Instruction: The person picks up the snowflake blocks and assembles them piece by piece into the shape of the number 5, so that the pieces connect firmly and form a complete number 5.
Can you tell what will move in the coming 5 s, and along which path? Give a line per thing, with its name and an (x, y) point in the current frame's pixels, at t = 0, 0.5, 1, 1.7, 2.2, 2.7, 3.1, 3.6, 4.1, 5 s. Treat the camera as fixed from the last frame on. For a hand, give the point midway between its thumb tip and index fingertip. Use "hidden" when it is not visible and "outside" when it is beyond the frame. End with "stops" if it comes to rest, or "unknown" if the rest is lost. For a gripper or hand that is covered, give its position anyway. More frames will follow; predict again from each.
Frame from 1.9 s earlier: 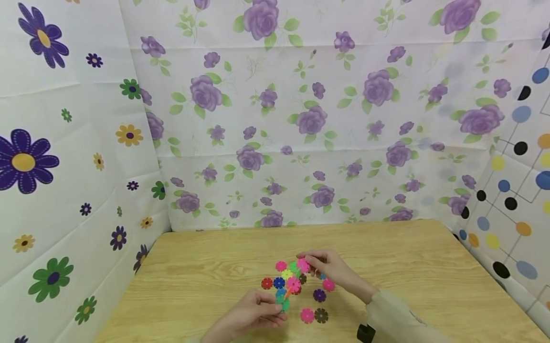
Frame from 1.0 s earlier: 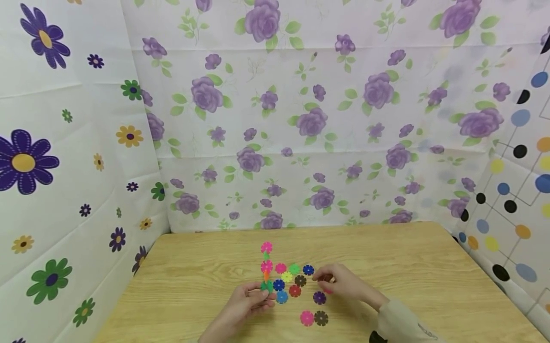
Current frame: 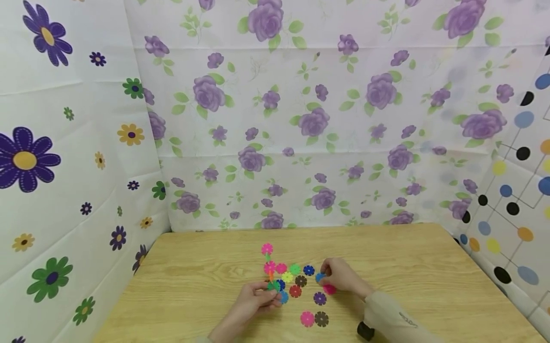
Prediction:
multicolored snowflake block assembly: (271, 270) (278, 268) (281, 267) (285, 269) (287, 272) (289, 270) (287, 275) (283, 283) (281, 285) (277, 290)
light blue snowflake block: (321, 278) (314, 275) (307, 280) (300, 285) (300, 290) (301, 291) (298, 296) (296, 302) (295, 304) (293, 307)
left hand: (275, 287) (280, 286) (285, 285) (290, 287) (291, 291) (294, 292) (292, 300) (291, 296) (291, 300) (289, 303)
right hand: (316, 276) (309, 273) (303, 275) (296, 280) (295, 287) (296, 288) (295, 295) (293, 299) (294, 300) (312, 295)

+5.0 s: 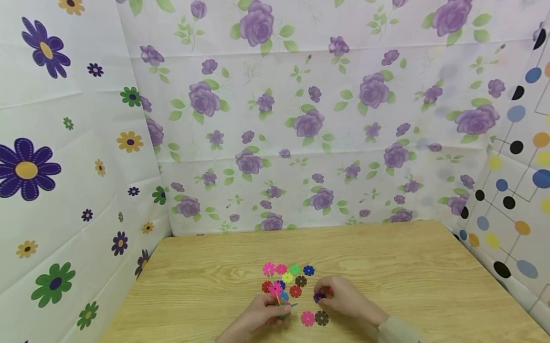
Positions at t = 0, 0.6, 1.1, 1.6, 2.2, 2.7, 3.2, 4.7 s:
left hand: (288, 303) (290, 305) (290, 306) (291, 305) (294, 299) (294, 299) (295, 300) (297, 295)
right hand: (311, 295) (313, 295) (313, 296) (312, 293) (306, 292) (305, 291) stops

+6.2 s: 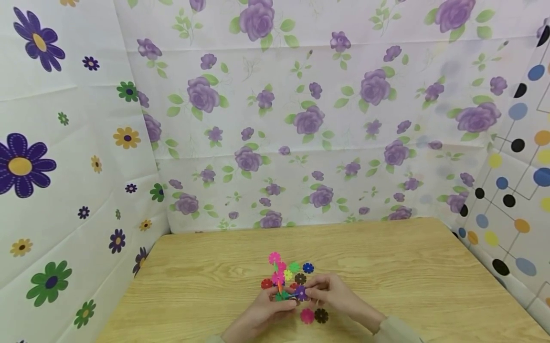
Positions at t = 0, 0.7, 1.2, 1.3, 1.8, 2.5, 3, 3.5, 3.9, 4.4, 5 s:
pink snowflake block: hidden hidden (329, 286) (329, 286) (329, 286) (329, 284) (326, 284) (318, 284) (314, 289) (310, 292) (307, 293)
right hand: (301, 288) (301, 287) (312, 282) (315, 279) (325, 278) (324, 282) (323, 278) (313, 282) (309, 287) (304, 289) (301, 291)

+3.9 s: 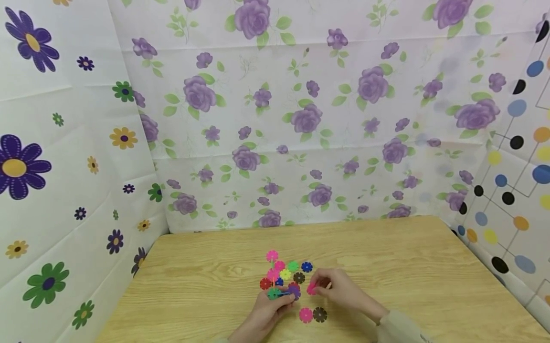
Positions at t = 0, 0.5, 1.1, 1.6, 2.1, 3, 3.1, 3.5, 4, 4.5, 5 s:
multicolored snowflake block assembly: (274, 278) (277, 279) (276, 280) (278, 279) (277, 275) (275, 275) (275, 275) (274, 274) (268, 273) (260, 272) (262, 275)
light blue snowflake block: (284, 293) (285, 294) (286, 295) (286, 296) (283, 289) (281, 289) (281, 289) (280, 288) (276, 286) (268, 284) (269, 286)
purple snowflake block: (293, 292) (296, 293) (296, 295) (297, 297) (292, 293) (291, 290) (290, 289) (289, 287) (285, 286) (276, 283) (277, 283)
pink snowflake block: (312, 289) (308, 291) (305, 293) (303, 297) (300, 294) (298, 291) (298, 291) (298, 288) (295, 288) (287, 284) (287, 287)
left hand: (289, 288) (291, 289) (292, 291) (292, 294) (290, 289) (292, 285) (292, 285) (292, 282) (284, 283) (277, 279) (279, 282)
right hand: (307, 286) (302, 289) (299, 290) (300, 293) (295, 292) (297, 290) (297, 289) (297, 288) (291, 287) (297, 285) (299, 276)

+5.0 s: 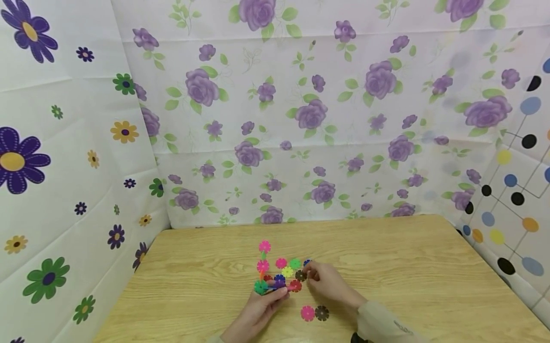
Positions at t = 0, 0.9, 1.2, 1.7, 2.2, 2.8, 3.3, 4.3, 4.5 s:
brown snowflake block: (301, 275) (306, 274) (306, 274) (305, 277) (304, 283) (305, 285) stops

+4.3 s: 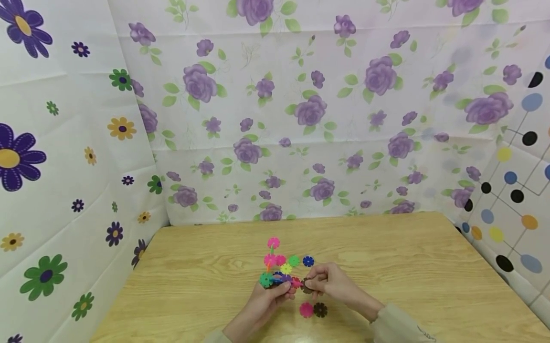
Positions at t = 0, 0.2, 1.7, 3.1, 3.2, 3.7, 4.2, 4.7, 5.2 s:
multicolored snowflake block assembly: (270, 268) (269, 267) (274, 265) (283, 254) (283, 254) (277, 252) (275, 253) (282, 256) (289, 256)
light blue snowflake block: (276, 279) (276, 278) (276, 277) (279, 262) (279, 262) (272, 261) (270, 263) (276, 264) (283, 263)
purple snowflake block: (285, 279) (285, 278) (283, 282) (283, 272) (283, 272) (275, 270) (274, 270) (277, 273) (284, 272)
pink snowflake block: (296, 283) (295, 281) (290, 290) (285, 281) (286, 282) (279, 277) (277, 279) (280, 281) (286, 280)
brown snowflake block: (307, 285) (306, 283) (297, 298) (290, 290) (290, 290) (283, 287) (282, 287) (283, 289) (287, 290)
pink snowflake block: (306, 310) (306, 310) (306, 310) (306, 310) (306, 310) (306, 310) (305, 308) (303, 302) (299, 289)
left hand: (289, 276) (288, 275) (283, 279) (291, 290) (290, 290) (282, 286) (281, 286) (281, 288) (286, 290)
right hand: (302, 281) (301, 279) (294, 292) (289, 286) (289, 286) (293, 296) (300, 306) (297, 299) (292, 287)

